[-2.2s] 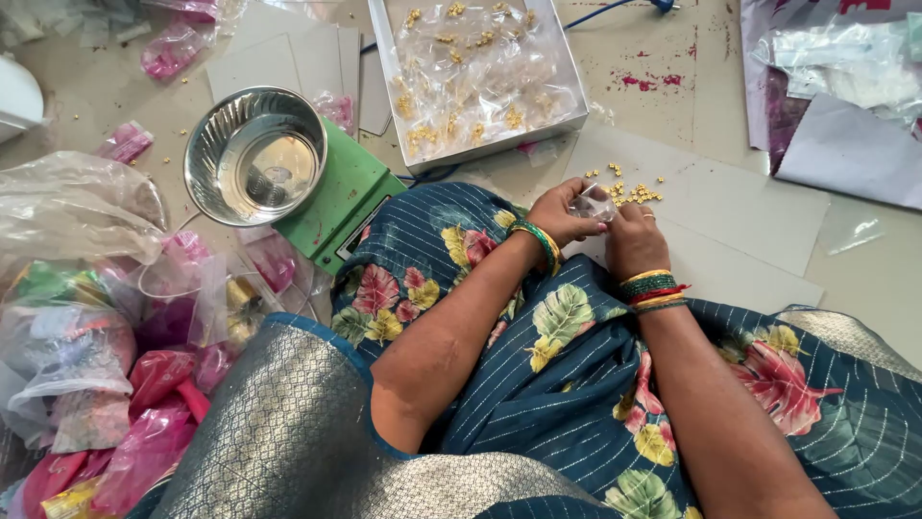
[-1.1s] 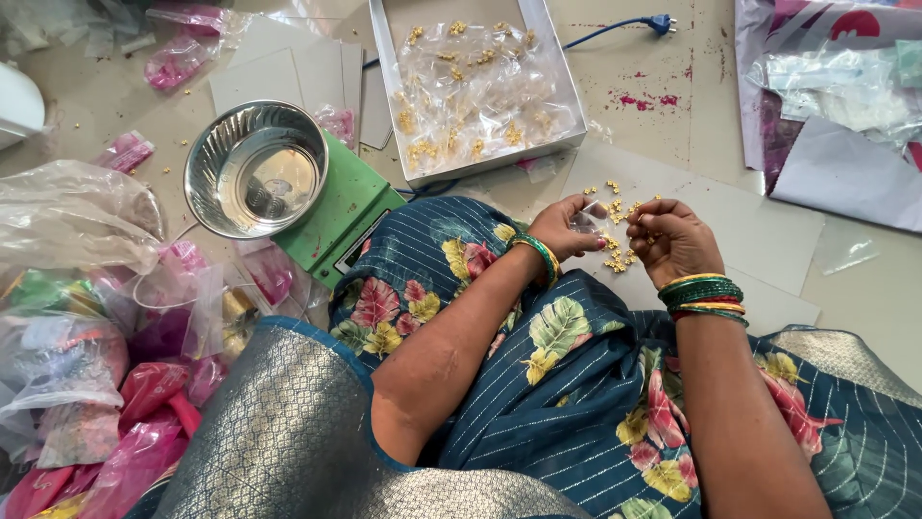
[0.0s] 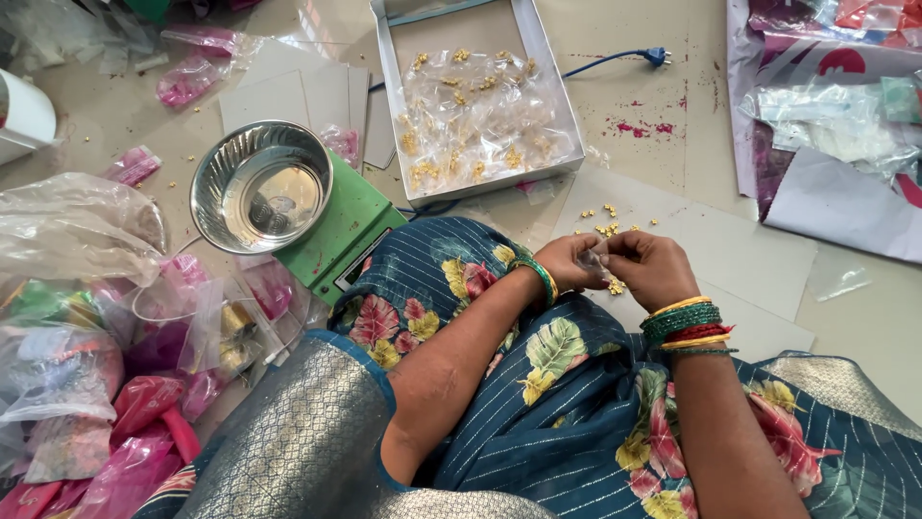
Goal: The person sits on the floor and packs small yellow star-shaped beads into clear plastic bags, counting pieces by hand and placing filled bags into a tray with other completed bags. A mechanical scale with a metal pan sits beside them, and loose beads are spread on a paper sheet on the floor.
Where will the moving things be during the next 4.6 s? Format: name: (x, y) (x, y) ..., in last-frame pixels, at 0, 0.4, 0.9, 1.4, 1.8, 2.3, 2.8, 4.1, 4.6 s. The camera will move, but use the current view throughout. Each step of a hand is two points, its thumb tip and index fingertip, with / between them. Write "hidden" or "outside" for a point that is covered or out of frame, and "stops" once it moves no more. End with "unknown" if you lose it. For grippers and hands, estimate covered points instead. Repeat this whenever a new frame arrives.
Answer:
right hand: (605, 258)/(603, 252) (608, 256)/(608, 247) (609, 255)/(610, 250) (618, 251)/(615, 241) (620, 265)/(612, 252) (621, 264)/(614, 250) (625, 251)/(619, 237) (594, 273)/(605, 256) (596, 275)/(609, 279)

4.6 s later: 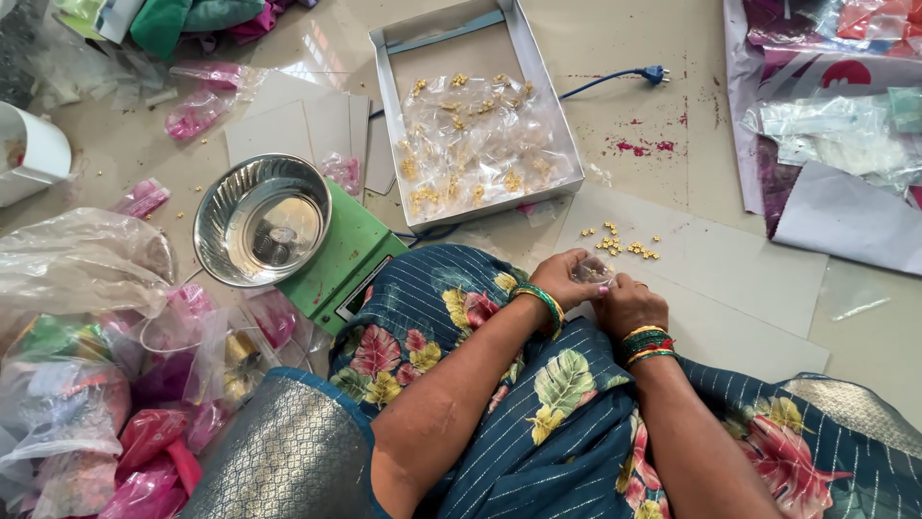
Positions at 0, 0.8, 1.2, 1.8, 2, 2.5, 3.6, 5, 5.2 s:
small clear plastic bag: (592, 271) (594, 269) (600, 270) (609, 287) (624, 311) (611, 316) (594, 290) (608, 302) (623, 312)
handful of yellow beads: hidden (730, 287) (746, 353) hidden hidden hidden hidden hidden hidden
left hand: (604, 291)/(601, 271) (606, 289)/(601, 268) (615, 293)/(609, 270) (622, 303)/(619, 285) (623, 306)/(627, 303) (622, 296)/(628, 303) (606, 283)/(602, 281) (621, 300)/(620, 294) (627, 322)/(632, 294)
right hand: (599, 290)/(613, 294) (758, 248)/(738, 276) (733, 311)/(725, 334) (658, 312)/(646, 303) (618, 334)/(612, 315) (622, 329)/(617, 323) (627, 331)/(630, 292) (624, 331)/(624, 324) (629, 323)/(629, 319)

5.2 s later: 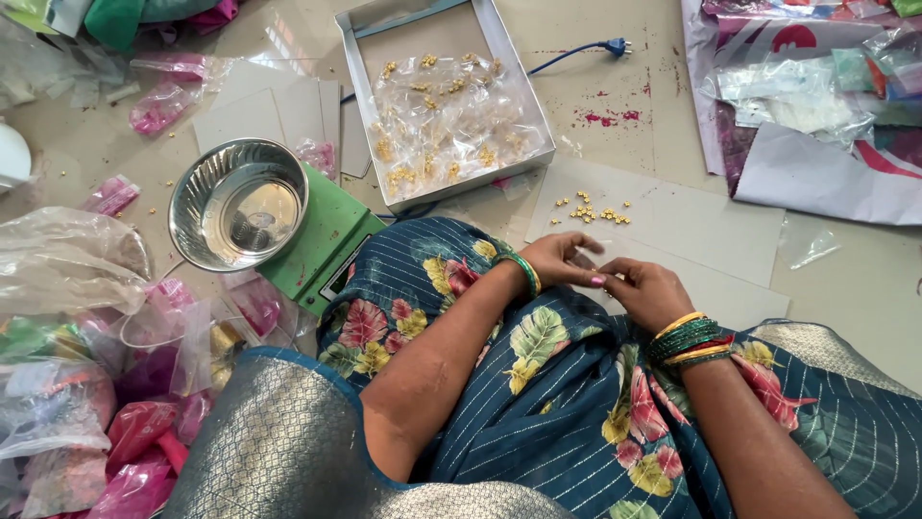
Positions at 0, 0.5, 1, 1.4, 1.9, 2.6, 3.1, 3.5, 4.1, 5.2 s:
small clear plastic bag: (594, 271) (587, 262) (593, 253) (597, 244) (596, 251) (586, 251) (587, 248) (585, 248) (582, 247) (583, 257)
left hand: (598, 281)/(601, 254) (587, 256)/(583, 256) (586, 247)/(583, 247) (587, 240)/(586, 235) (590, 238)/(590, 235) (585, 254)/(591, 232) (576, 248)/(587, 237) (581, 260)/(593, 237) (586, 256)/(595, 237) (583, 262)/(591, 251)
right hand: (598, 279)/(599, 277) (594, 287)/(612, 288) (602, 269)/(614, 266) (607, 260)/(614, 261) (610, 262)/(606, 269) (607, 262)/(603, 266) (602, 262)/(596, 266) (604, 262)/(598, 265) (602, 259)/(598, 266) (624, 243)/(618, 234)

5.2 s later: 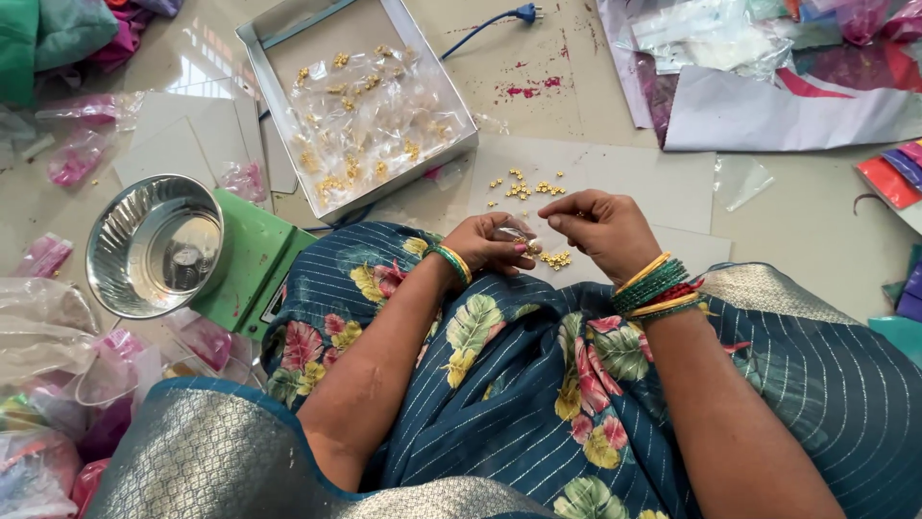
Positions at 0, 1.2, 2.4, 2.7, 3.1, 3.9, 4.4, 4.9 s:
small clear plastic bag: (521, 242) (518, 240) (488, 220) (301, 79) hidden hidden hidden hidden
left hand: (522, 247)/(529, 234) (521, 250)/(529, 237) (493, 212)/(487, 204) (313, 89)/(313, 86) (370, 136)/(370, 110) (394, 190)/(395, 190) (407, 215)/(395, 202) (416, 220)/(399, 201)
right hand: (552, 222)/(544, 214) (551, 226)/(537, 215) (530, 244)/(530, 221) (546, 250)/(544, 242) (547, 251)/(547, 244) (552, 254)/(549, 246) stops

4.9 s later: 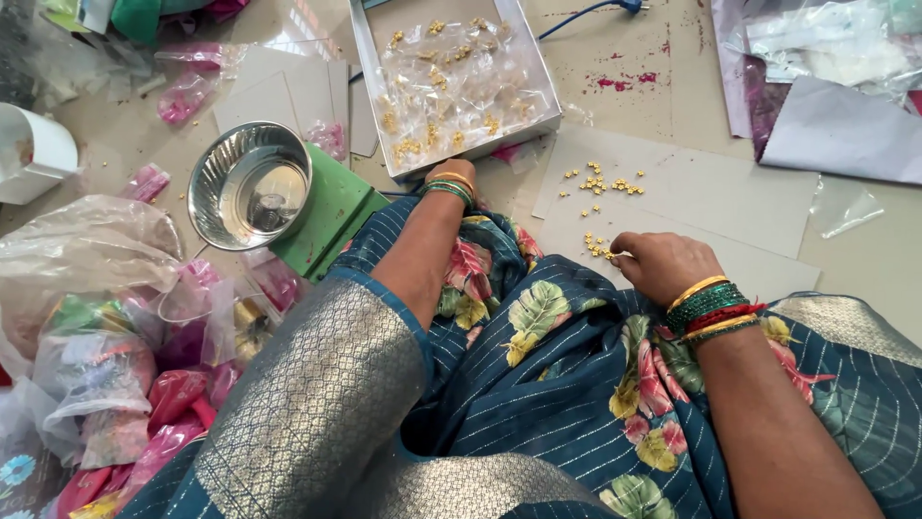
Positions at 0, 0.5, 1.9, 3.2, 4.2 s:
small clear plastic bag: hidden (477, 177) (589, 231) (603, 223) (602, 229)
left hand: (476, 203)/(462, 181) (470, 168)/(460, 168) (569, 220)/(560, 233) (588, 222)/(561, 219) (593, 238)/(594, 240)
right hand: (617, 261)/(617, 252) (617, 254)/(618, 245) (619, 218)/(631, 232) (604, 236)/(619, 248) (586, 246)/(608, 221)

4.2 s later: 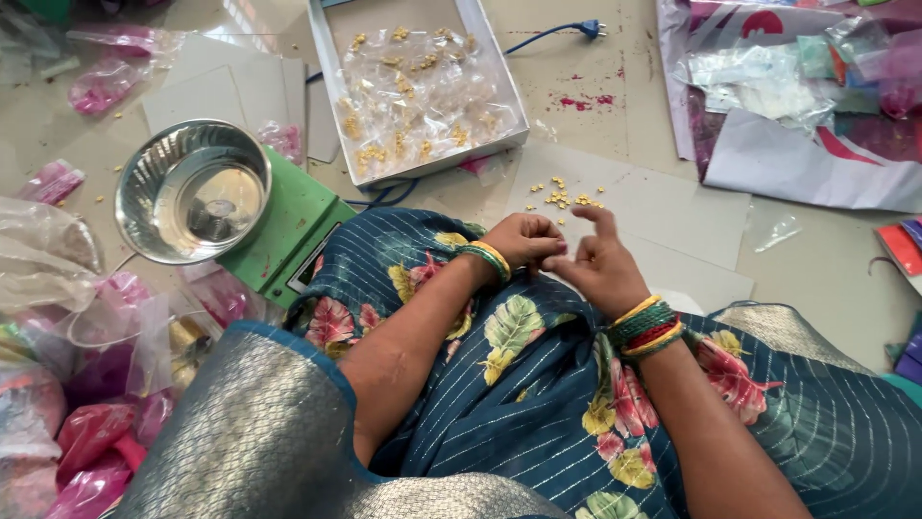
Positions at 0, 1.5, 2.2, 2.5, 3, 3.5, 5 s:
small clear plastic bag: (571, 238) (554, 259) (553, 267) (557, 263) (551, 260) (552, 254) (540, 237)
left hand: (561, 246)/(561, 247) (549, 245)/(547, 246) (550, 311)/(585, 249) (559, 294)/(588, 257) (549, 292)/(581, 265) (555, 287)/(578, 248) (538, 223)/(550, 229)
right hand: (556, 253)/(577, 230) (567, 276)/(564, 272) (566, 282)/(555, 267) (558, 290)/(544, 274) (578, 294)/(553, 267) (597, 253)/(583, 243) (555, 247)/(552, 239)

